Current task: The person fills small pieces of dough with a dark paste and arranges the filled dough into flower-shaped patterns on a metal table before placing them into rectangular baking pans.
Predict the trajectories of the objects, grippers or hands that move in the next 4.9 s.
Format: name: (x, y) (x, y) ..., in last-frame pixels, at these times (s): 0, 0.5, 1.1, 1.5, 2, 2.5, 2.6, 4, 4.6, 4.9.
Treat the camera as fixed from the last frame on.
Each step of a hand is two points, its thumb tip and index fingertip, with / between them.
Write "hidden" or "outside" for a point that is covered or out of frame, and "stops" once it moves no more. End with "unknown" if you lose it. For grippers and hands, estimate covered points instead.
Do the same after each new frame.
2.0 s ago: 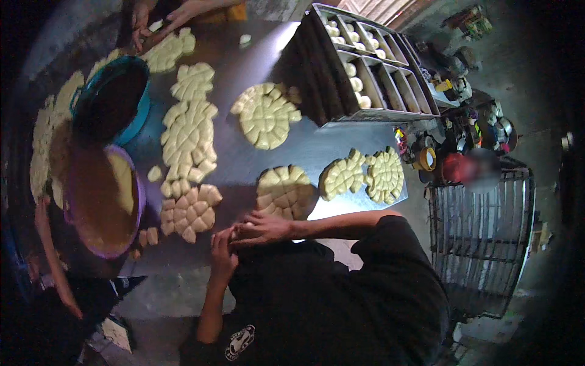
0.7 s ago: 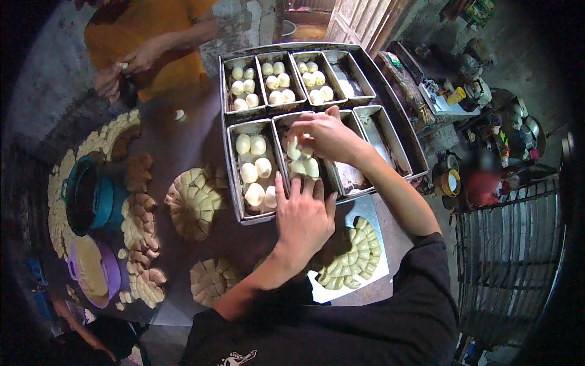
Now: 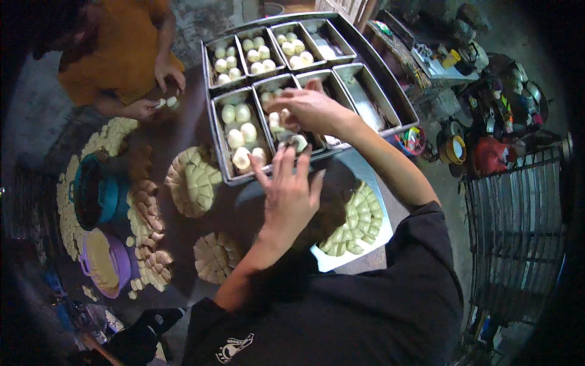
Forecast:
small dough piece with yellow filling: hidden hidden (245, 266) (166, 285) (120, 290) (121, 308) (122, 311) (175, 334) (176, 300) (182, 287)
left hand: (318, 174)/(307, 151) (292, 232)/(295, 201) (230, 274)/(230, 260) (146, 339)/(121, 318) (144, 299)/(144, 293) (126, 320)/(125, 306) (121, 321)/(121, 305) (173, 326)/(172, 316) (165, 295)/(169, 286) (165, 281)/(156, 267)
right hand: (290, 117)/(272, 110) (306, 212)/(308, 194) (239, 276)/(232, 260) (136, 318)/(122, 296) (124, 296)/(115, 290) (116, 308)/(107, 297) (117, 311)/(106, 295) (173, 344)/(157, 334) (171, 305)/(173, 293) (188, 273)/(183, 263)

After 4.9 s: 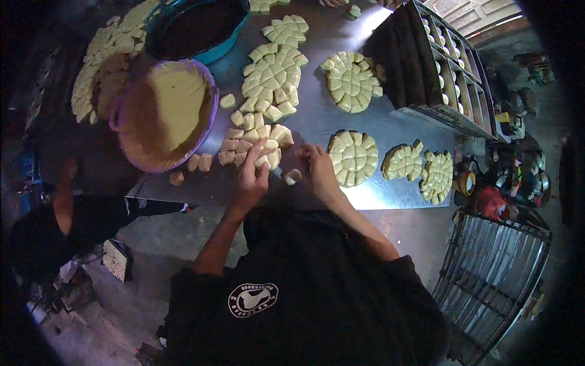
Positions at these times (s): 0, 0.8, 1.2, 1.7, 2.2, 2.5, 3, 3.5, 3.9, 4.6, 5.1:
small dough piece with yellow filling: hidden (373, 184) (360, 208) (179, 214) (175, 148) (198, 171) (318, 199) (389, 239) (370, 224) (288, 174) (291, 178)
left hand: (266, 163)/(265, 140) (353, 176)/(354, 158) (329, 256)/(321, 191) (212, 226)/(181, 181) (191, 183)/(196, 172) (176, 178)/(196, 151) (322, 207)/(306, 174) (377, 230)/(380, 217) (355, 212)/(356, 199) (249, 172)/(253, 164) (253, 179)/(257, 174)
right hand: (296, 164)/(301, 149) (382, 187)/(388, 174) (358, 203)/(358, 189) (193, 206)/(175, 167) (180, 150)/(173, 142) (210, 161)/(203, 144) (333, 211)/(333, 203) (395, 238)/(397, 237) (373, 239)/(373, 216) (294, 169)/(288, 163) (275, 126)/(267, 110)

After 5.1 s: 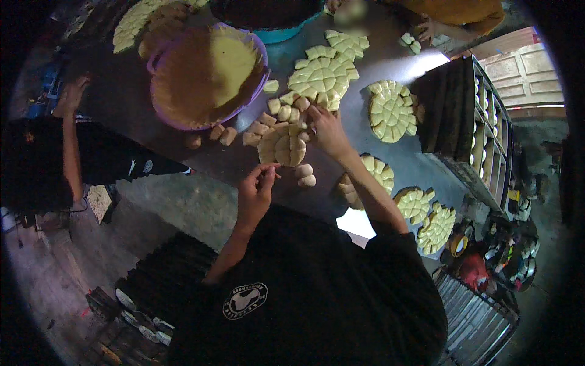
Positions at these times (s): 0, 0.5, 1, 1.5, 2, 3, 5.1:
small dough piece with yellow filling: (307, 121) (341, 204) (242, 216) (203, 122) (247, 150) (368, 278) hidden
left hand: (272, 169)/(277, 167) (321, 214)/(318, 190) (255, 233)/(261, 184) (220, 158)/(222, 150) (216, 143)/(243, 131) (374, 270)/(381, 260) (377, 209)/(381, 188)
right hand: (309, 127)/(307, 109) (337, 205)/(341, 191) (256, 208)/(250, 154) (209, 124)/(196, 118) (263, 155)/(261, 127) (381, 275)/(386, 270) (383, 215)/(391, 201)

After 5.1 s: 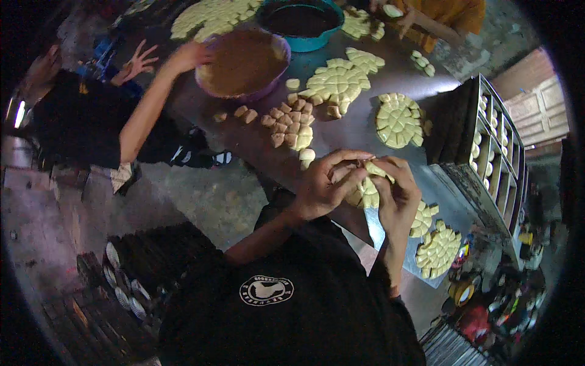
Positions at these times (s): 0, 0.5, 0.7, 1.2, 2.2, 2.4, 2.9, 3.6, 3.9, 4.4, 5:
small dough piece with dark filling: (373, 170) (310, 157) (282, 152) (293, 31) (303, 130) (323, 158) (352, 217) (325, 204) (313, 181) (323, 166) (323, 166)
left hand: (361, 173)/(367, 155) (335, 228)/(351, 183) (292, 166)/(299, 131) (264, 82)/(276, 80) (273, 120)/(296, 124) (296, 147)/(311, 145) (351, 214)/(353, 200) (319, 202)/(326, 193) (299, 171)/(310, 176) (300, 150)/(302, 146) (299, 156)/(300, 151)
right hand: (367, 181)/(375, 166) (332, 170)/(339, 136) (293, 149)/(300, 103) (286, 26)/(293, 29) (316, 121)/(321, 107) (336, 166)/(338, 151) (357, 238)/(360, 227) (324, 209)/(327, 190) (303, 187)/(307, 162) (336, 168)/(338, 162) (322, 113)/(330, 111)

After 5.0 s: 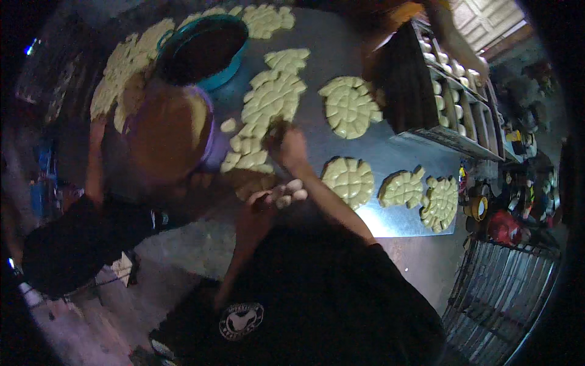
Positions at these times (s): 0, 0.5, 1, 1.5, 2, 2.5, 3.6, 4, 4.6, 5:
small dough piece with dark filling: (274, 135) (326, 191) (273, 210) (202, 74) (190, 114) (260, 182) (332, 269) (311, 228) hidden hidden
left hand: (273, 200)/(271, 193) (299, 198)/(294, 184) (293, 213)/(289, 177) (230, 151)/(238, 145) (168, 145)/(199, 130) (260, 202)/(257, 164) (323, 259)/(326, 252) (308, 224)/(308, 214) (271, 227)/(273, 214) (276, 219)/(273, 206)
right hand: (273, 140)/(280, 133) (322, 196)/(317, 183) (283, 192)/(269, 146) (197, 72)/(206, 69) (191, 92)/(192, 90) (283, 197)/(271, 177) (336, 277)/(326, 258) (309, 235)/(314, 217) (307, 177)/(303, 165) (270, 132)/(280, 125)

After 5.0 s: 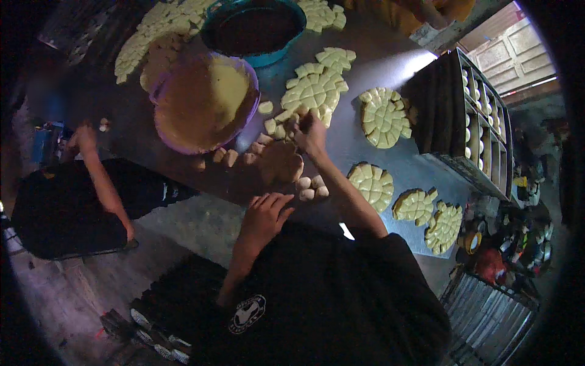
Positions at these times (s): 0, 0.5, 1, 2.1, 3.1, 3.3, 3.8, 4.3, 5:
small dough piece with dark filling: (294, 126) (368, 206) hidden (243, 68) (349, 239) (364, 264) (368, 269) (331, 220) hidden
left hand: (293, 210)/(292, 196) (364, 210)/(362, 196) (371, 250)/(373, 211) (215, 99)/(227, 93) (341, 229)/(346, 222) (358, 255)/(361, 248) (361, 261)/(363, 254) (329, 220)/(321, 203) (296, 207)/(297, 187)
right hand: (297, 123)/(307, 118) (365, 213)/(370, 191) (345, 203)/(349, 149) (243, 54)/(242, 52) (353, 251)/(350, 247) (368, 266)/(366, 265) (367, 280)/(369, 262) (334, 217)/(337, 200) (320, 202)/(304, 199)

